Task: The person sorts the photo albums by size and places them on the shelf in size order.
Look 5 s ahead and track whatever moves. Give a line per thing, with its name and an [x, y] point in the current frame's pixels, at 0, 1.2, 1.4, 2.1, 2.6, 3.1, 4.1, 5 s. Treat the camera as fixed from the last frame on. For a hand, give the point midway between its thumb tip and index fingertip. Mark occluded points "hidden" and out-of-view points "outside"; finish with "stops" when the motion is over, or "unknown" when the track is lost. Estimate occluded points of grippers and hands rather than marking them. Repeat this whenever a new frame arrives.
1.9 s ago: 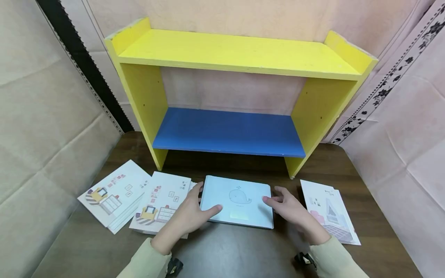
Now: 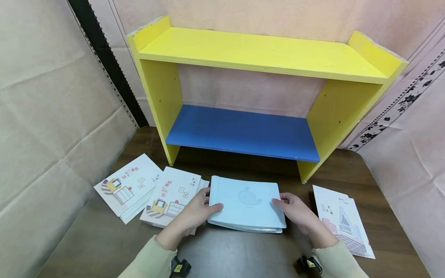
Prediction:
stack of light blue whale albums: [246, 203] [235, 186] [240, 184] [248, 170] [264, 128] [267, 101] [274, 67] [270, 50]
left hand: [214, 195] [200, 178] [205, 177] [210, 179] [213, 140] [211, 119] [214, 68] [221, 51]
right hand: [273, 198] [264, 194] [270, 191] [277, 182] [295, 152] [307, 127] [330, 80] [326, 59]

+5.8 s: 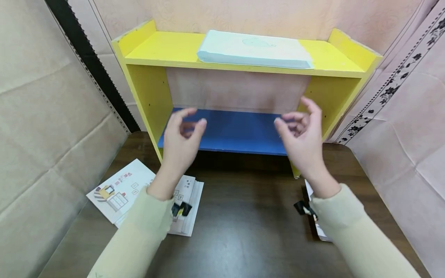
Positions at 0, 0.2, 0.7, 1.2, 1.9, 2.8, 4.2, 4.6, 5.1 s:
stack of white armchair-print albums: [183, 203] [183, 203] [183, 203] [183, 203] [175, 201] [189, 204] [222, 208] [236, 198] [242, 181]
left hand: [200, 115] [201, 143] [186, 182] [170, 185] [162, 192] [176, 196] [203, 200] [214, 195] [225, 198]
right hand: [286, 110] [263, 143] [239, 182] [229, 193] [220, 200] [218, 202] [233, 197] [246, 186] [254, 172]

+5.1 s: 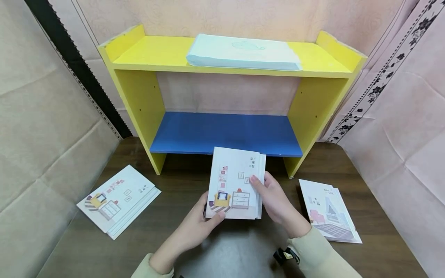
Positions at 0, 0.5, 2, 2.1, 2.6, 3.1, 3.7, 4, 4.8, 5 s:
stack of white armchair-print albums: [236, 183] [235, 176] [260, 149] [262, 148] [271, 142] [272, 137] [274, 134] stops
left hand: [220, 201] [216, 191] [243, 163] [246, 161] [255, 155] [258, 153] [262, 153] [264, 152] [267, 193] [268, 196]
right hand: [248, 174] [249, 167] [272, 168] [274, 167] [281, 160] [283, 156] [286, 152] [286, 152] [304, 180] [314, 186]

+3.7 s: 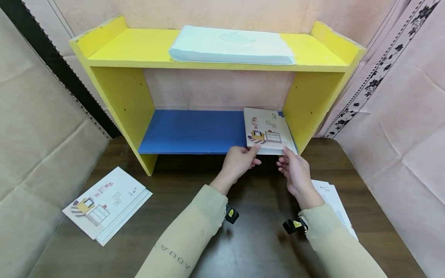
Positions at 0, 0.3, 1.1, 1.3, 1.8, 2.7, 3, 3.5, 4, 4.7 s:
stack of white tower-print albums: [332, 202] [332, 202] [332, 202] [332, 202] [323, 217] [298, 224] [295, 224] [287, 230] [270, 234] [256, 213]
left hand: [256, 151] [258, 151] [261, 193] [263, 197] [274, 205] [276, 212] [273, 212] [267, 215] [257, 209] [250, 200]
right hand: [281, 151] [281, 150] [300, 179] [310, 184] [332, 192] [311, 197] [310, 198] [299, 199] [291, 186] [280, 172]

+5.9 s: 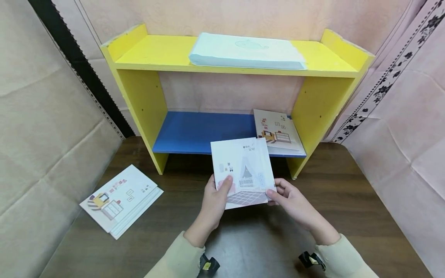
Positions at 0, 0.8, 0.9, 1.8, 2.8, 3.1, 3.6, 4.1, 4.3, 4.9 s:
stack of white tower-print albums: [243, 172] [233, 172] [233, 173] [233, 154] [233, 136] [233, 132] stops
left hand: [229, 175] [220, 175] [219, 175] [216, 169] [220, 153] [220, 151] [220, 150] [223, 160] [221, 171] [200, 190]
right hand: [265, 188] [256, 188] [255, 188] [252, 174] [250, 157] [250, 156] [253, 156] [249, 167] [243, 175] [227, 186]

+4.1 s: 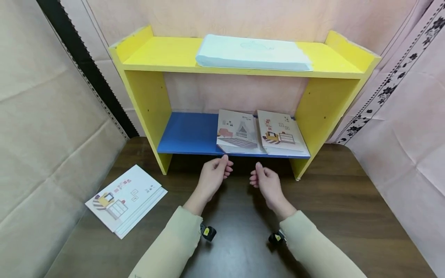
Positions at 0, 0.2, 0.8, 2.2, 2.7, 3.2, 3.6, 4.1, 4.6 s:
stack of white armchair-print albums: [126, 201] [126, 201] [126, 201] [137, 200] [151, 204] [161, 206] [167, 207] [173, 201] [185, 192]
left hand: [227, 160] [225, 171] [204, 190] [127, 191] [134, 200] [144, 201] [150, 202] [159, 190] [169, 186]
right hand: [253, 168] [247, 175] [231, 186] [201, 199] [188, 204] [189, 206] [191, 209] [195, 208] [199, 209]

